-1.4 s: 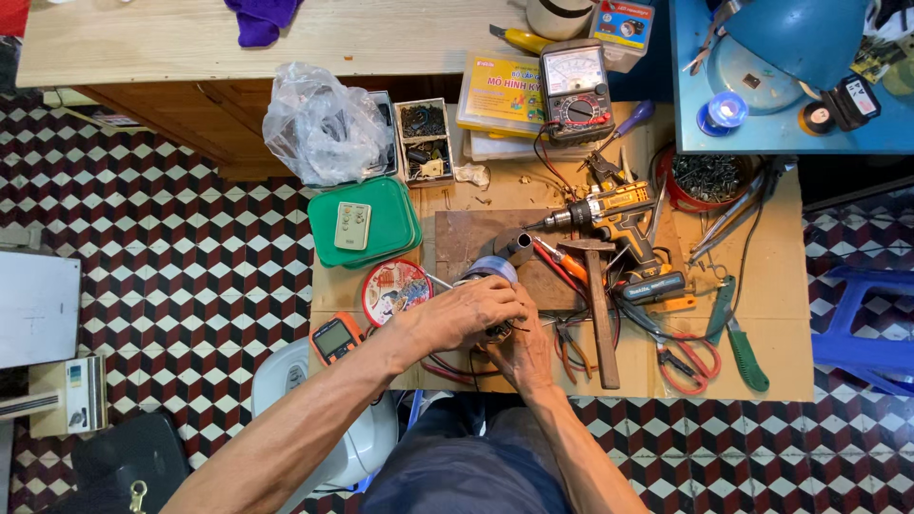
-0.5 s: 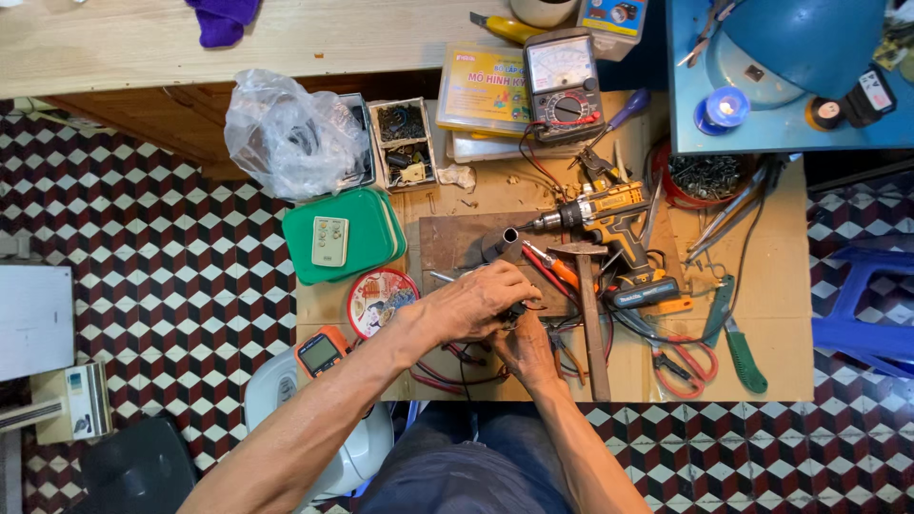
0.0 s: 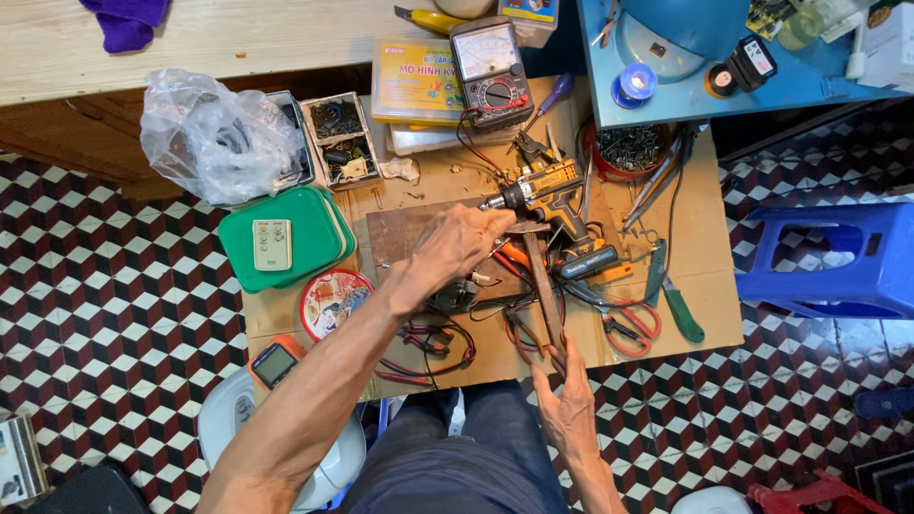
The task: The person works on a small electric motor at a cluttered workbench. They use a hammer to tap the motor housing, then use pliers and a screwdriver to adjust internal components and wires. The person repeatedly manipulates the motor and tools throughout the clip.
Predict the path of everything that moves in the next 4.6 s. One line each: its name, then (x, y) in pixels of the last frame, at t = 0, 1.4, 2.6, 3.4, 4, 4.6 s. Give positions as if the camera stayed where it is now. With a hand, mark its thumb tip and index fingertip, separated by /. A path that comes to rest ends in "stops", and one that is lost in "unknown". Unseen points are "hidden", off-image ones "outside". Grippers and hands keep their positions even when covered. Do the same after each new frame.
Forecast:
small electric motor: (454, 296) (457, 284) (449, 272) (451, 271) (450, 257) (451, 263)
orange-handled screwdriver: (511, 253) (694, 204) (507, 261) (493, 252) (498, 259) (486, 253)
left hand: (505, 220)/(506, 219) (458, 289)/(434, 275) (475, 283)/(437, 256) (479, 283)/(436, 255) (486, 280)/(434, 234) (485, 283)/(447, 242)
right hand: (536, 368)/(568, 331) (703, 201)/(670, 187) (522, 293)/(526, 272) (507, 286)/(510, 267) (511, 291)/(529, 283) (490, 279)/(505, 279)

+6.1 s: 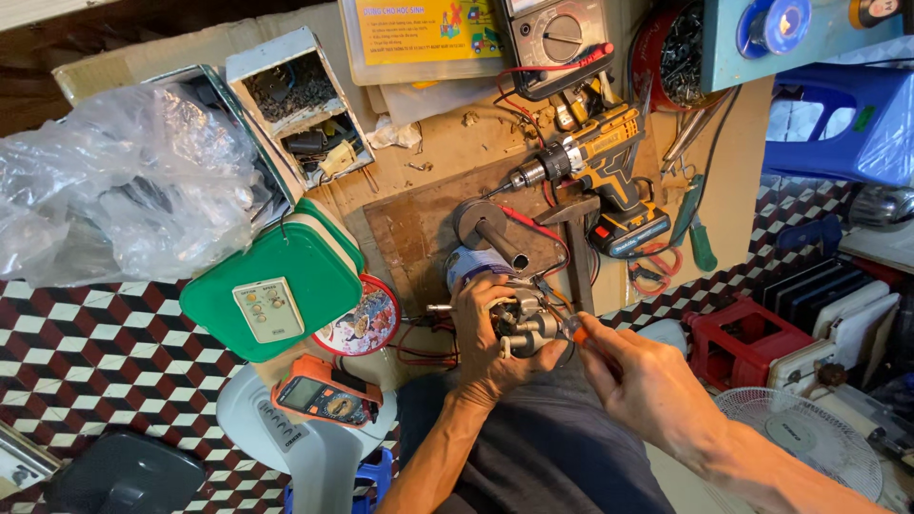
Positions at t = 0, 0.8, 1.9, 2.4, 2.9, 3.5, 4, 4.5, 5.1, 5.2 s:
left hand: (564, 338)/(509, 288) (562, 339)/(503, 287) (562, 334)/(502, 281) (560, 336)/(503, 283) (561, 341)/(504, 287) (561, 339)/(505, 291) (560, 334)/(502, 284) (561, 332)/(503, 278) (563, 342)/(492, 288) (565, 343)/(490, 294)
right hand: (588, 360)/(579, 317) (613, 377)/(572, 313) (585, 348)/(597, 321) (576, 330)/(575, 322) (583, 330)/(581, 325) (578, 334)/(579, 325) (573, 321)/(571, 314) (584, 314)/(568, 315) (593, 360)/(596, 309) (580, 354)/(581, 306)

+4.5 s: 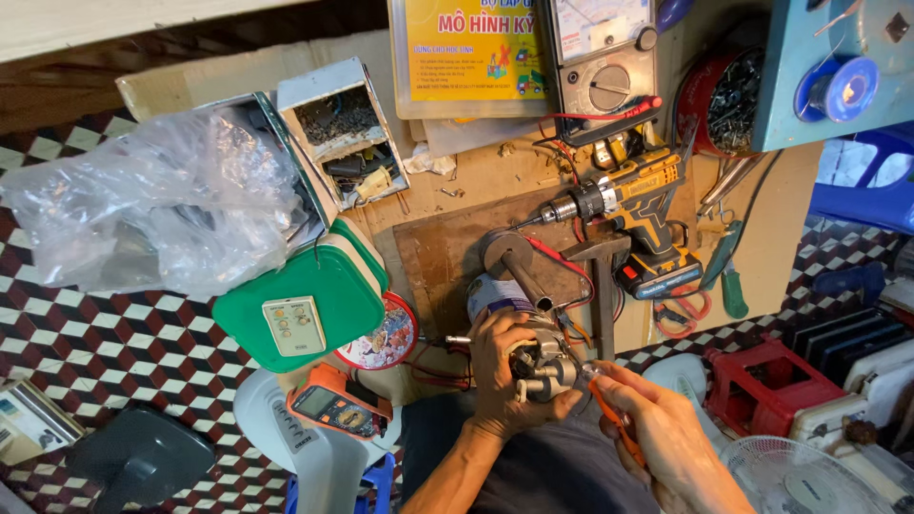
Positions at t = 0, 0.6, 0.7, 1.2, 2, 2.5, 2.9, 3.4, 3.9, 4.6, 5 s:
small electric motor: (543, 366) (539, 372) (538, 374) (533, 367) (531, 365) (532, 365) (533, 361) (533, 359) (540, 351) (552, 349) (555, 346)
orange-handled screwdriver: (611, 407) (622, 409) (608, 401) (578, 372) (577, 374) (583, 364) (580, 361) (575, 351) (581, 339) (602, 321) (608, 312)
left hand: (582, 391)/(530, 328) (582, 400)/(519, 338) (585, 402)/(516, 344) (578, 384)/(521, 351) (580, 386)/(523, 349) (582, 384)/(524, 350) (585, 382)/(524, 346) (586, 376)/(527, 340) (593, 369)/(515, 320) (609, 361)/(509, 298) (612, 358)/(511, 295)
right hand: (607, 376)/(589, 371) (611, 427)/(619, 374) (601, 421)/(606, 372) (571, 392)/(573, 352) (564, 388)/(569, 348) (573, 372)/(588, 349) (571, 374)/(585, 358) (571, 352)/(581, 339) (571, 349)/(581, 312) (577, 332)/(607, 332) (592, 327)/(611, 322)

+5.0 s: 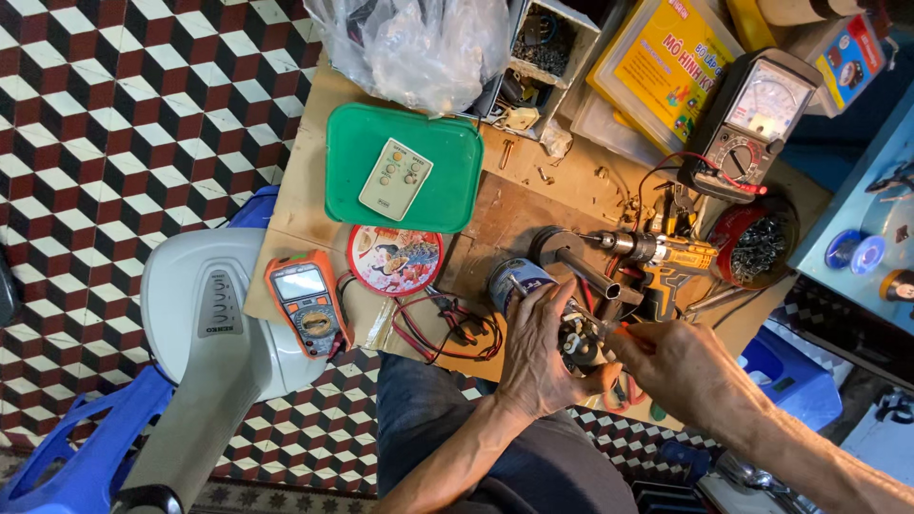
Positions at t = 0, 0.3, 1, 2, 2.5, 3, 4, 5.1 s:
small electric motor: (577, 340) (578, 337) (577, 338) (561, 372) (544, 342) (525, 339) (533, 319) (536, 311)
orange-handled screwdriver: (628, 336) (631, 336) (627, 333) (601, 346) (601, 354) (612, 422) (595, 381) (585, 379)
left hand: (620, 372)/(565, 276) (620, 368)/(568, 275) (618, 371)/(574, 297) (592, 415)/(532, 329) (544, 375)/(536, 306) (472, 343)/(551, 305) (550, 369)/(529, 265) (555, 360)/(532, 261)
right hand: (614, 340)/(620, 348) (607, 340)/(621, 343) (610, 345)/(630, 362) (603, 364)/(594, 339) (610, 373)/(608, 353) (605, 392)/(602, 365) (584, 345)/(578, 380) (580, 354)/(555, 372)

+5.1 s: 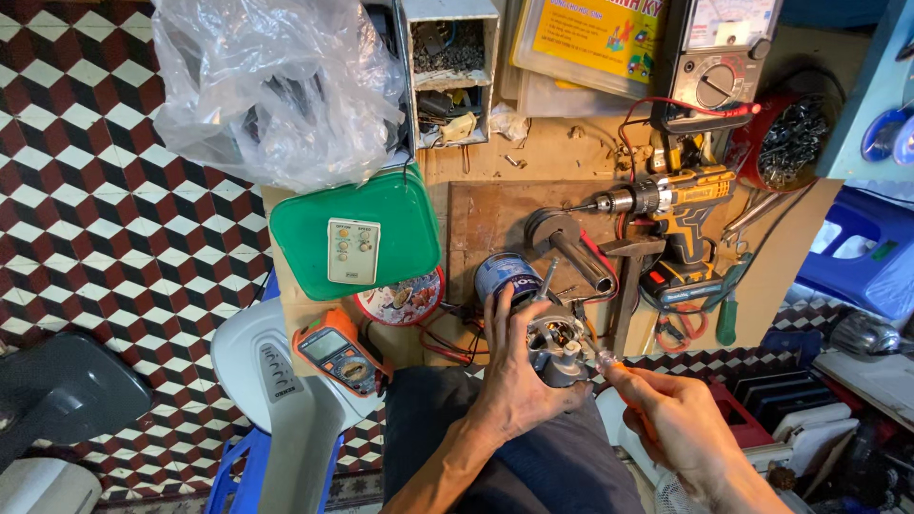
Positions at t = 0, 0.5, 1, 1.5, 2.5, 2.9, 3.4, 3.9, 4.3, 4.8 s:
small electric motor: (558, 350) (556, 353) (565, 351) (558, 351) (553, 338) (548, 337) (538, 329) (531, 369) (541, 350) (566, 359)
orange-handled screwdriver: (628, 393) (621, 387) (627, 378) (620, 376) (610, 358) (649, 395) (703, 448) (710, 406) (698, 416) (685, 381)
left hand: (591, 391)/(540, 302) (590, 390)/(539, 304) (592, 393)/(544, 305) (588, 388)/(537, 297) (592, 383)/(536, 290) (581, 378)/(531, 292) (576, 371)/(528, 287) (562, 379)/(498, 334) (568, 367)/(494, 325) (598, 378)/(531, 337)
right hand: (615, 372)/(599, 389) (610, 380)/(609, 385) (612, 394)/(628, 367) (648, 404)/(623, 339) (622, 382)/(627, 350) (612, 396)/(626, 364) (714, 428)/(678, 426) (724, 436)/(716, 392) (705, 438)/(705, 394) (690, 398)/(690, 365)

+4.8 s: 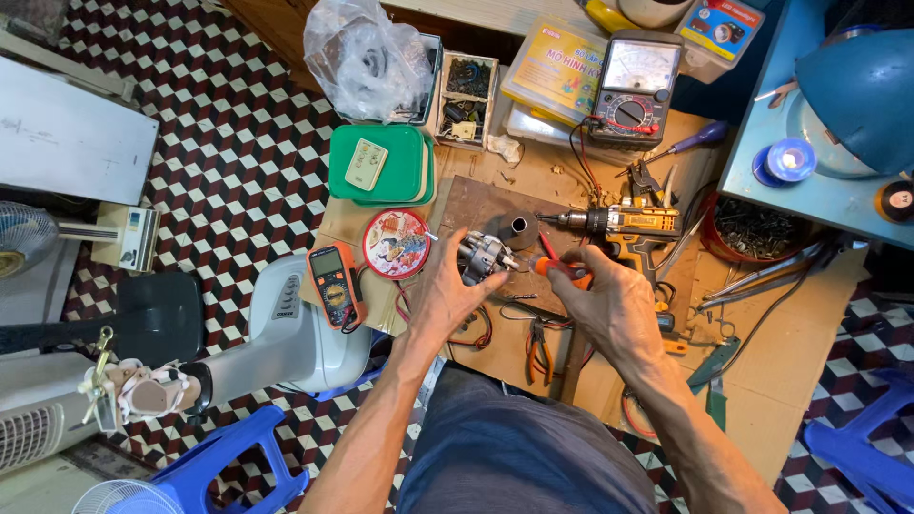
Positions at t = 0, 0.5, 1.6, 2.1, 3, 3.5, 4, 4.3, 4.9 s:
small electric motor: (481, 257) (483, 260) (486, 257) (486, 257) (496, 276) (490, 271) (479, 274) (452, 299) hidden
orange-handled screwdriver: (558, 270) (563, 286) (562, 275) (540, 265) (576, 251) (561, 325) (537, 368) (537, 368) hidden
left hand: (503, 283)/(460, 230) (486, 286)/(475, 230) (486, 283)/(480, 227) (484, 283)/(481, 227) (506, 302)/(507, 238) (521, 299)/(493, 239) (491, 256)/(475, 219) (486, 215)/(493, 224) (533, 233)/(519, 210)
right hand: (556, 275)/(569, 266) (562, 280)/(574, 266) (559, 269)/(571, 254) (537, 259)/(557, 258) (594, 249)/(600, 238) (571, 341)/(577, 322) (581, 336)/(587, 324) (581, 227)/(594, 211) outside

